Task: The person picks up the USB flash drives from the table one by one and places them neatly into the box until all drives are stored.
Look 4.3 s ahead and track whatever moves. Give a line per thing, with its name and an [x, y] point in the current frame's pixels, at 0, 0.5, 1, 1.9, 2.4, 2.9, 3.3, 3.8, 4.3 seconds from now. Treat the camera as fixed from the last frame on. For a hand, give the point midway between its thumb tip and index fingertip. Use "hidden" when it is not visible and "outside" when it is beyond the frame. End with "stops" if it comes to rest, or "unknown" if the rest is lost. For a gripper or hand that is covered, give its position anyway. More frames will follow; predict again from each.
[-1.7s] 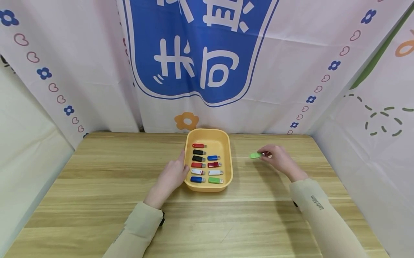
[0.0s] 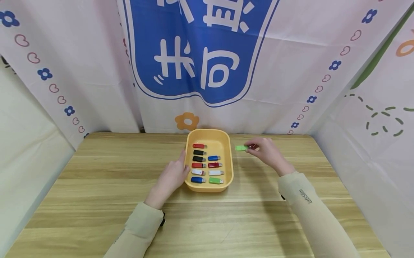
green USB flash drive: [241, 148] [235, 146] [226, 146] [218, 147] [217, 146] [215, 147] stops
right hand: [239, 148] [233, 146] [224, 146] [216, 146] [214, 145] [212, 147] [211, 148] stops

